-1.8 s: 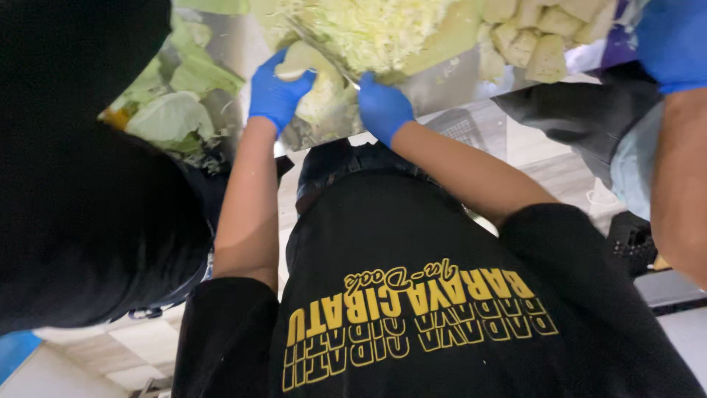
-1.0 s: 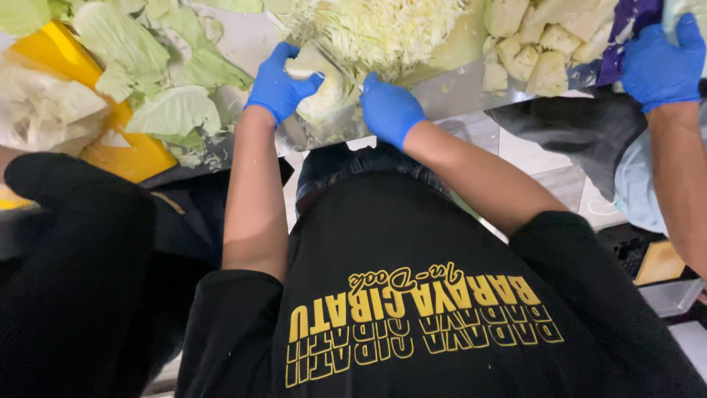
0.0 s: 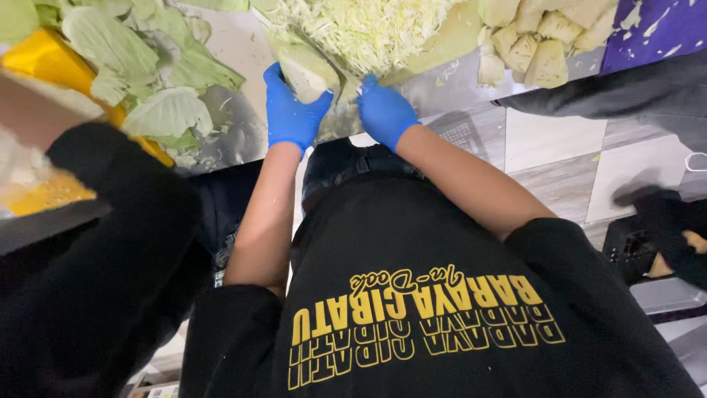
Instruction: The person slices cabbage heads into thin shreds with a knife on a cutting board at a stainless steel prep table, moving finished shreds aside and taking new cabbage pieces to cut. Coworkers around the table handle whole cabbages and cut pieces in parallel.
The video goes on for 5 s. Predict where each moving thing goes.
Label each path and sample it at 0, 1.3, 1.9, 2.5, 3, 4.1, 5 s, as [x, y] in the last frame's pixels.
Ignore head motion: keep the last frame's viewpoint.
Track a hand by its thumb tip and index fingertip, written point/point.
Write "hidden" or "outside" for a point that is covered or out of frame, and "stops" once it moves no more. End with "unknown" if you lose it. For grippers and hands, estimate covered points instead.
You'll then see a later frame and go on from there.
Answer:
left hand: [331, 96]/[287, 67] [319, 85]/[295, 57] [325, 92]/[291, 69] [332, 90]/[288, 66] [323, 88]/[287, 69] [329, 84]/[293, 52] [323, 92]/[294, 57]
right hand: [364, 96]/[369, 85] [357, 103]/[364, 89] [369, 101]/[371, 82] [361, 109]/[368, 94] [367, 92]/[372, 81] [354, 88]/[373, 103] [345, 83]/[365, 102]

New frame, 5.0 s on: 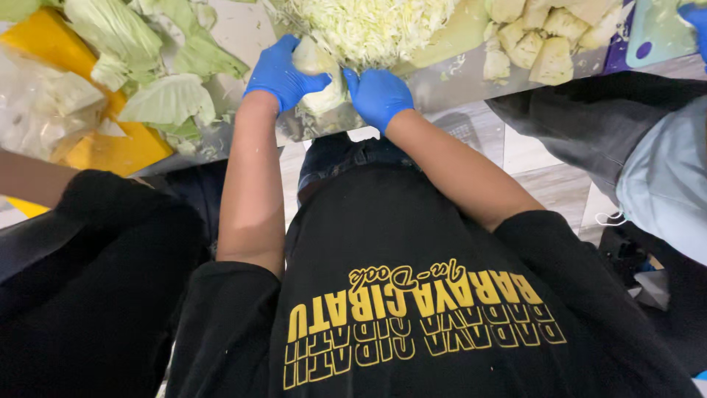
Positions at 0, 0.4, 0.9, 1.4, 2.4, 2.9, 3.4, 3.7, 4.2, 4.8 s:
cabbage wedge: [318, 73] [323, 72] [311, 48] [306, 52] [232, 82] [225, 21] [264, 11] [260, 74] [239, 64] outside
red-handled knife: [335, 60] [347, 59] [346, 61] [333, 58] [273, 71] [234, 44] stops
light green cutting board: [378, 24] [378, 24] [378, 24] [378, 24] [378, 24] [378, 24] [378, 24] [368, 30] [366, 41] [333, 46]
pile of shredded cabbage: [378, 27] [378, 27] [378, 27] [378, 27] [378, 27] [378, 27] [378, 27] [376, 20] [365, 40] [340, 54]
left hand: [326, 82]/[298, 46] [334, 84]/[304, 50] [339, 66]/[293, 35] [337, 70]/[288, 42] [197, 97]/[221, 57] [195, 30]/outside [231, 16]/outside [230, 78]/[253, 56] [204, 55]/[234, 43] outside
right hand: [349, 75]/[368, 96] [361, 71]/[381, 90] [373, 81]/[382, 97] [350, 73]/[370, 94] [292, 105]/[304, 92] unknown

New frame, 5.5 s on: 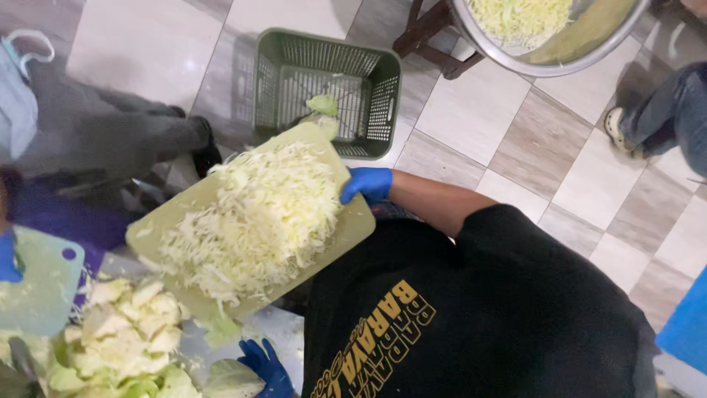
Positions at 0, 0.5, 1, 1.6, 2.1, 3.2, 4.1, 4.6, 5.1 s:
cabbage wedge: [232, 380] [210, 268] [209, 281] [231, 282] [283, 308] [319, 372] [255, 381] [228, 354] [227, 358]
red-handled knife: outside outside outside outside outside outside [262, 372] [174, 354] [208, 342]
light green cutting board: [252, 223] [521, 33] [584, 3] outside outside outside outside stops
pile of shredded cabbage: [256, 221] [525, 27] outside outside outside hidden hidden hidden hidden
left hand: [209, 382]/[224, 338] [189, 285]/[210, 257] [196, 297]/[214, 272] [216, 286]/[228, 262] [275, 329]/[272, 308] [319, 369]/[324, 382] [270, 394]/[263, 386] [219, 350]/[236, 362] [214, 346]/[240, 362]
right hand: [345, 201]/[312, 182] [565, 84]/[562, 62] [670, 1]/outside outside outside [175, 338]/[177, 348] [273, 384]/[269, 380] [187, 315]/[179, 304] [217, 309]/[225, 287]

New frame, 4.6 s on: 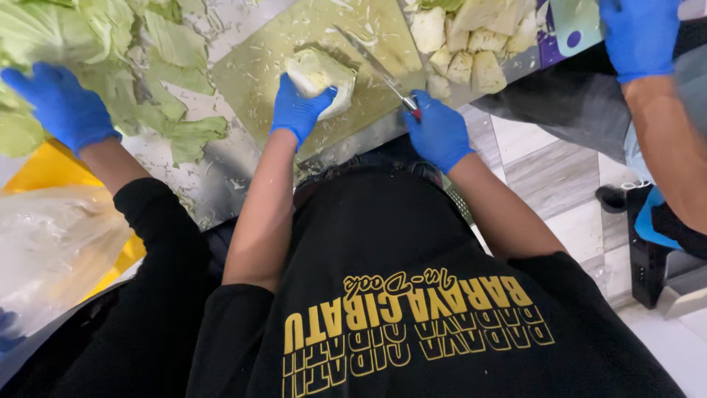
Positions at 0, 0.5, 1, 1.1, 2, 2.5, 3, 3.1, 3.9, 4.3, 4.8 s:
cabbage wedge: [320, 81] [318, 79] [318, 76] [318, 76] [317, 85] [312, 89] [312, 84] [312, 87] [312, 88] [304, 82] [311, 89]
red-handled knife: [384, 77] [350, 76] [354, 86] [351, 83] [354, 97] [345, 84] [342, 84] [346, 92] [331, 73] [318, 81] [329, 83]
left hand: [338, 90]/[298, 67] [348, 91]/[298, 76] [347, 91]/[293, 72] [345, 93]/[298, 77] [343, 92]/[299, 85] [338, 89]/[296, 88] [331, 96]/[297, 81] [331, 99]/[301, 78] [327, 92]/[304, 72] [319, 87]/[288, 73] [314, 94]/[292, 81]
right hand: [404, 113]/[413, 105] [374, 114]/[381, 126] [374, 117]/[381, 134] [370, 122]/[375, 128] [370, 119]/[374, 130] [364, 116]/[370, 129] [366, 115]/[376, 131] [367, 116]/[378, 132] [353, 103]/[367, 122] stops

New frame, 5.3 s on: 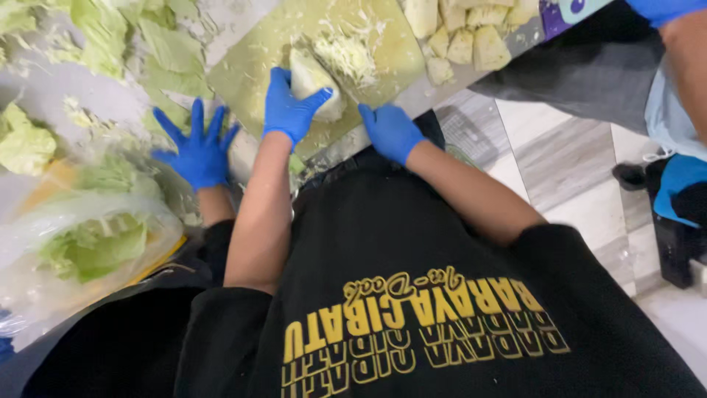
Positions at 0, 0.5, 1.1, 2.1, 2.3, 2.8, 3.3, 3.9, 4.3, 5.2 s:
cabbage wedge: [314, 83] [313, 87] [304, 99] [310, 108] [315, 108] [318, 106] stops
red-handled knife: [339, 84] [338, 88] [336, 103] [352, 107] [355, 107] [353, 104] [342, 93] [337, 88] stops
left hand: [327, 92]/[293, 75] [334, 100]/[293, 79] [330, 108]/[291, 101] [332, 108]/[304, 108] [332, 111]/[308, 109] [336, 110]/[313, 108] [335, 111]/[310, 104] [325, 103]/[291, 96] [327, 108]/[296, 98] [324, 109]/[297, 95]
right hand: [360, 107]/[372, 120] [361, 114]/[370, 124] [361, 120]/[373, 132] [373, 123]/[387, 132] [372, 122]/[387, 135] [372, 123]/[386, 135] [368, 109]/[387, 118] [366, 115]/[380, 120] [361, 115]/[375, 124] [357, 109]/[374, 120]

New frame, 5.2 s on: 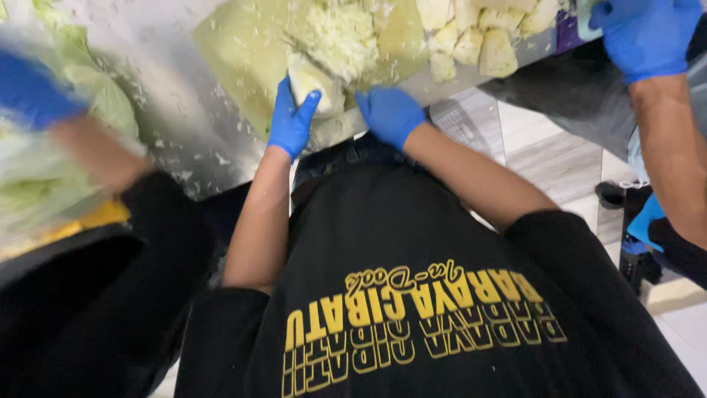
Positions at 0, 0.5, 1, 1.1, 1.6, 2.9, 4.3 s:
cabbage wedge: [313, 82] [315, 87] [317, 89] [318, 85] [314, 91] [314, 105] [335, 96]
red-handled knife: [331, 76] [333, 85] [331, 84] [337, 80] [333, 81] [314, 98] [361, 98]
left hand: [320, 92]/[294, 72] [324, 95]/[296, 77] [322, 94]/[299, 72] [320, 94]/[299, 69] [319, 101]/[294, 71] [322, 117]/[298, 103] [350, 122]/[321, 111]
right hand: [354, 100]/[370, 112] [358, 109]/[372, 118] [362, 105]/[378, 116] [363, 103]/[379, 117] [355, 101]/[372, 110] [353, 116]/[371, 126] [387, 135]/[395, 136]

